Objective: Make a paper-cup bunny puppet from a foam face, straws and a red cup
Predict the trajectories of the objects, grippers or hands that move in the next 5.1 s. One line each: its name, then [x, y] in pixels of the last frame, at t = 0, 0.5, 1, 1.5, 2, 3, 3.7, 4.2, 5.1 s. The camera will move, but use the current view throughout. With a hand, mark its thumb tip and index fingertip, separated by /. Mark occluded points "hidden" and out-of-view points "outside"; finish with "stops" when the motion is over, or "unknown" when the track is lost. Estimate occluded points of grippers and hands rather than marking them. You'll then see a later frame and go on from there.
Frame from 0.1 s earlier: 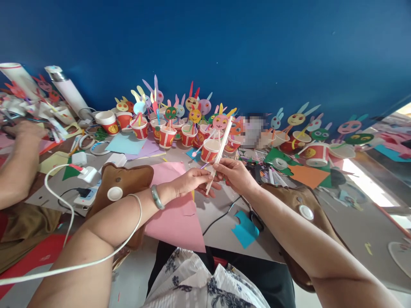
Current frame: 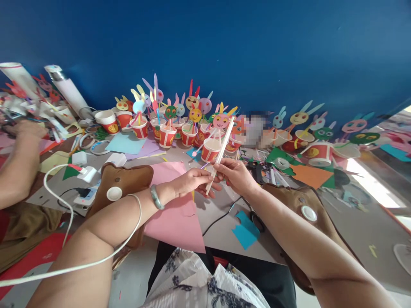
bunch of white paper-wrapped straws: [220, 156] [223, 159] [224, 159] [221, 161] [221, 161] [221, 163] [219, 172] [216, 179] [211, 188]
left hand: [219, 176]/[221, 182] [221, 183]/[220, 187] [221, 181]/[218, 189] [222, 184]/[219, 188] [222, 185]/[219, 188] [221, 184]/[216, 191] [223, 187]/[217, 191] [222, 183]/[216, 187] [223, 180]/[215, 183]
right hand: [214, 164]/[214, 167] [216, 169]/[215, 170] [215, 171]/[214, 172] [215, 171]/[213, 172] [215, 170]/[212, 172] [216, 170]/[214, 172] [218, 166]/[218, 174] stops

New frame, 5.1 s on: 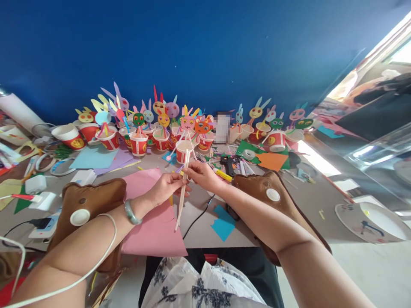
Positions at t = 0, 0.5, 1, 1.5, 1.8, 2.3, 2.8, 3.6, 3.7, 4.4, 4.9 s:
bunch of white paper-wrapped straws: [183, 189] [182, 190] [181, 189] [182, 190] [182, 189] [180, 187] [180, 187] [180, 185] [179, 184] [177, 181] [176, 180]
short purple straw: hidden hidden hidden [234, 139] [231, 142] [189, 175] [185, 181] [191, 171] [189, 174] [182, 173] [179, 174]
left hand: [192, 180]/[187, 183] [191, 180]/[186, 184] [190, 179]/[187, 183] [191, 179]/[186, 183] [189, 177]/[185, 181] [187, 177]/[184, 182] [188, 178]/[184, 182] [187, 174]/[182, 180] [186, 173]/[182, 179] [181, 169]/[180, 175] [181, 168]/[181, 174]
right hand: [182, 168]/[189, 176] [222, 152]/[222, 154] [221, 153]/[221, 151] [227, 132]/[235, 129] [223, 127]/[230, 128] [188, 155]/[195, 160] [184, 166]/[191, 167] [198, 156]/[203, 161] [197, 165]/[203, 165] [187, 191]/[184, 197] [185, 189]/[184, 192]

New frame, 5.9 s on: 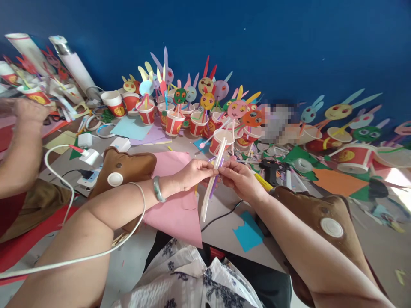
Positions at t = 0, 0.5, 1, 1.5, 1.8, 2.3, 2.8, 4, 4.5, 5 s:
bunch of white paper-wrapped straws: [213, 179] [214, 181] [214, 183] [214, 186] [215, 189] [214, 188] [214, 189] [215, 194] stops
short purple straw: [217, 175] [220, 175] [220, 178] [218, 183] [219, 186] [218, 185] [217, 186] [218, 191] stops
left hand: [225, 172]/[217, 175] [227, 174]/[218, 177] [225, 174]/[219, 178] [229, 178]/[218, 182] [229, 182]/[223, 186] [229, 183]/[221, 187] [229, 188]/[222, 188] [229, 187]/[225, 190] [227, 182]/[224, 187] [226, 181]/[226, 185]
right hand: [219, 167]/[223, 170] [223, 166]/[227, 171] [220, 167]/[227, 169] [220, 168]/[225, 165] [220, 168]/[218, 170] [218, 167]/[223, 175] [217, 167]/[221, 173] [228, 159]/[226, 167] [221, 165]/[220, 171] [222, 164]/[226, 174]

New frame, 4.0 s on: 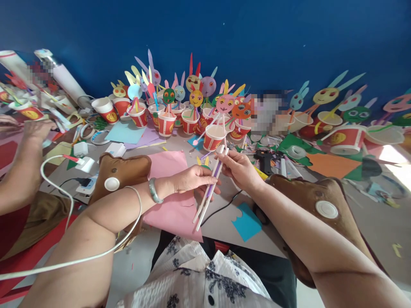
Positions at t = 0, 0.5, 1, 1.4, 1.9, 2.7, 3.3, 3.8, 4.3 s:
right hand: [219, 153]/[219, 162] [213, 160]/[214, 166] [214, 159]/[220, 169] [216, 156]/[221, 165] [214, 158]/[217, 166] [211, 162]/[214, 170] [214, 157]/[210, 164] [214, 161]/[210, 165] [216, 157]/[219, 166]

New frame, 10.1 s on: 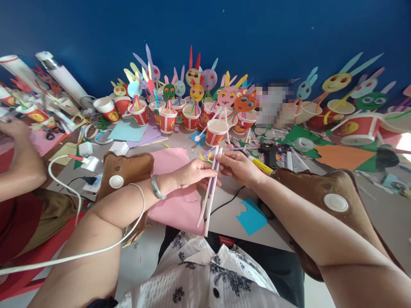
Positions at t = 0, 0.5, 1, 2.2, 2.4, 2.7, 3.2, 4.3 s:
left hand: [221, 173]/[220, 177] [220, 172]/[221, 176] [222, 171]/[222, 175] [219, 171]/[222, 175] [221, 172]/[224, 175] [222, 173]/[224, 176] [224, 171]/[223, 175] [219, 164]/[217, 170]

